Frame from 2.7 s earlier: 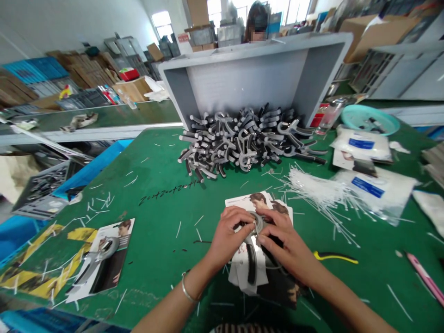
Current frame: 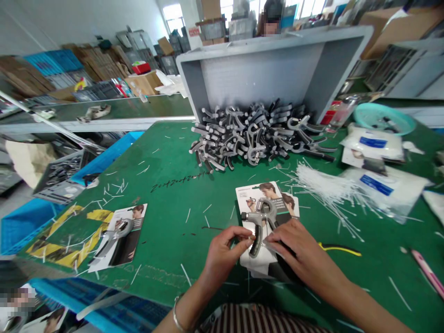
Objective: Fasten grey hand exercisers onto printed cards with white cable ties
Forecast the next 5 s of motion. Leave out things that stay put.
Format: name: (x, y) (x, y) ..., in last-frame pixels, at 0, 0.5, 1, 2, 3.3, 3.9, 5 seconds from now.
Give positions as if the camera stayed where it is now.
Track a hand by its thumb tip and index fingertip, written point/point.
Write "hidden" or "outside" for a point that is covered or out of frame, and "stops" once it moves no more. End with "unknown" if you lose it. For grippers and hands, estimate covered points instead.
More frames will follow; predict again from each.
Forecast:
grey hand exerciser: (264, 222) (263, 221) (265, 220) (265, 220) (251, 218) (270, 226) (239, 192)
printed card: (265, 229) (264, 229) (265, 229) (265, 229) (254, 219) (276, 219) (244, 194)
yellow-handled cutting pliers: (323, 247) (323, 247) (323, 247) (323, 247) (341, 251) (304, 262) (257, 258)
left hand: (251, 241)/(252, 236) (255, 242)/(256, 241) (259, 243)/(260, 242) (259, 249)/(260, 254) (246, 229)/(236, 213) (262, 241)/(257, 212) (235, 203)/(231, 191)
right hand: (271, 243)/(267, 243) (269, 246)/(264, 246) (273, 244)/(274, 250) (264, 248)/(266, 253) (348, 271)/(331, 275) (323, 292)/(299, 286) (269, 279)/(237, 280)

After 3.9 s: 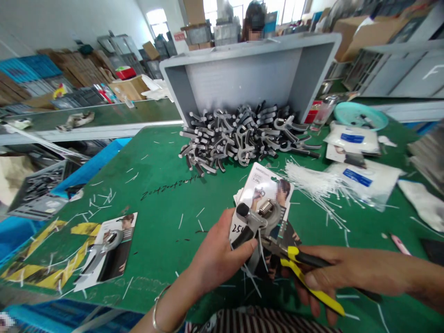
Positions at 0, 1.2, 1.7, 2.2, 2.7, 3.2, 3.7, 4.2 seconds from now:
grey hand exerciser: (260, 225) (230, 194) (232, 197) (140, 216) (94, 244) stops
printed card: (262, 217) (234, 195) (238, 198) (146, 217) (100, 245) stops
yellow-handled cutting pliers: (291, 256) (248, 257) (248, 253) (327, 233) (303, 231) stops
white cable tie: hidden hidden hidden hidden hidden (296, 165) (280, 196) (261, 213)
left hand: (253, 240)/(247, 211) (224, 205)/(220, 193) (226, 210)/(222, 197) (159, 214)/(159, 206) unknown
right hand: (309, 283)/(289, 280) (260, 277)/(230, 281) (255, 266)/(242, 282) (302, 245)/(297, 241) (304, 214)/(302, 206) (293, 168)/(292, 171) (280, 180)/(278, 186) (262, 217)/(266, 224)

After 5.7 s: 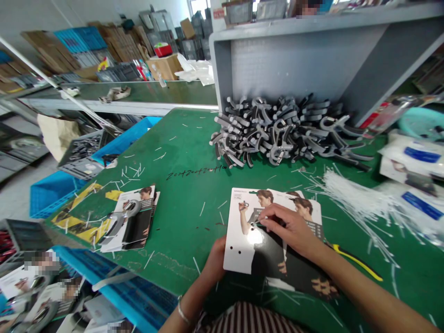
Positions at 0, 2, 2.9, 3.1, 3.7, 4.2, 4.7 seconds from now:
printed card: (257, 233) (254, 231) (268, 231) (270, 231) (275, 230) (270, 227) (265, 237)
white cable tie: hidden hidden hidden hidden hidden (337, 207) (348, 215)
left hand: (245, 243)/(243, 244) (239, 218)/(241, 215) (253, 217)/(251, 209) (244, 233)/(245, 226) (257, 232)/(255, 221) (242, 222)/(241, 216) (234, 211)/(235, 206)
right hand: (262, 220)/(259, 222) (253, 229)/(251, 227) (321, 214)/(315, 214) (324, 214)/(322, 215) (317, 208)/(319, 204) (332, 211)/(335, 212) (353, 203)/(340, 206)

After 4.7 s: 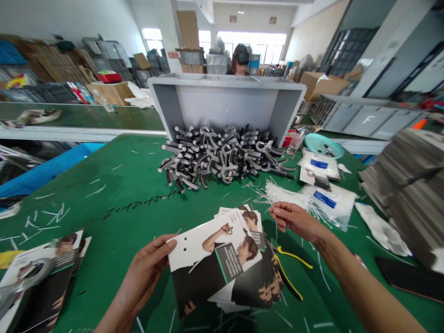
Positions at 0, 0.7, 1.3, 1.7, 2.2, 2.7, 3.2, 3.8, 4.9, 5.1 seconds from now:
printed card: (214, 259) (218, 258) (222, 258) (221, 257) (222, 257) (222, 257) (222, 243) (237, 248) (234, 252) (233, 252)
grey hand exerciser: hidden hidden hidden hidden hidden hidden hidden (223, 166) (234, 248) (233, 247)
white cable tie: (274, 220) (205, 224) (199, 233) hidden hidden hidden (198, 254) (249, 277) hidden hidden
left hand: (177, 241)/(182, 234) (190, 234)/(195, 233) (195, 254)/(191, 249) (186, 277)/(196, 270) (201, 249)/(204, 243) (193, 246)/(193, 234) (188, 234)/(192, 227) (217, 278)/(215, 259) (206, 229)/(219, 225) (230, 226)/(240, 222)
right hand: (274, 210)/(270, 213) (211, 218)/(208, 217) (202, 229)/(200, 232) (201, 230)/(199, 233) (203, 230)/(196, 232) (197, 244)/(197, 244) (236, 191)/(230, 189) (215, 164)/(213, 158) (251, 265)/(244, 255) (241, 257)/(238, 262)

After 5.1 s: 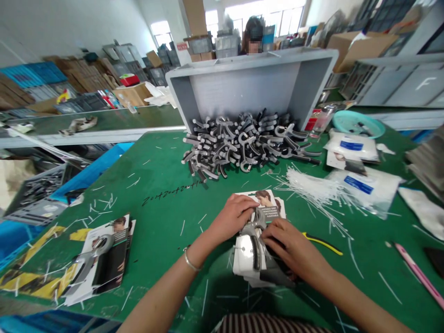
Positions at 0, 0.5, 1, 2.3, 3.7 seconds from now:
printed card: (258, 235) (259, 236) (258, 234) (254, 224) (257, 236)
grey hand exerciser: (257, 230) (258, 230) (258, 229) (254, 222) (255, 227)
left hand: (253, 211)/(263, 207) (259, 219)/(262, 218) (260, 218)/(262, 217) (269, 247)/(270, 251) (246, 250)/(251, 247)
right hand: (266, 239)/(263, 244) (262, 222)/(262, 226) (263, 227)/(262, 232) (263, 222)/(258, 209) (259, 249)/(254, 248)

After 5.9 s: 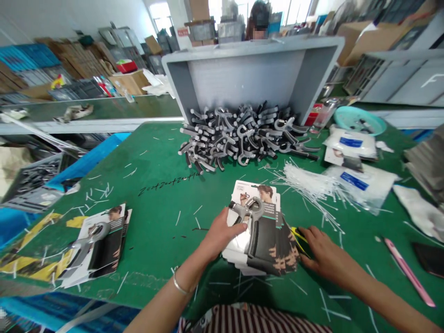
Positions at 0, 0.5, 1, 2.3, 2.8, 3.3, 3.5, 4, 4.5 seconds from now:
yellow-handled cutting pliers: (296, 235) (290, 260) (275, 249) (236, 253) (274, 242) (299, 234) stops
printed card: (251, 225) (240, 216) (249, 212) (224, 197) (159, 218) (84, 242) stops
grey hand exerciser: (250, 216) (242, 215) (249, 217) (218, 195) (152, 217) (76, 242) stops
white cable tie: hidden hidden hidden hidden hidden hidden hidden (293, 167) (262, 183)
left hand: (245, 225)/(240, 211) (234, 224)/(228, 206) (243, 228)/(237, 205) (213, 208)/(206, 195) unknown
right hand: (304, 251)/(299, 233) (299, 279)/(280, 273) (286, 267)/(271, 265) (241, 267)/(227, 283) unknown

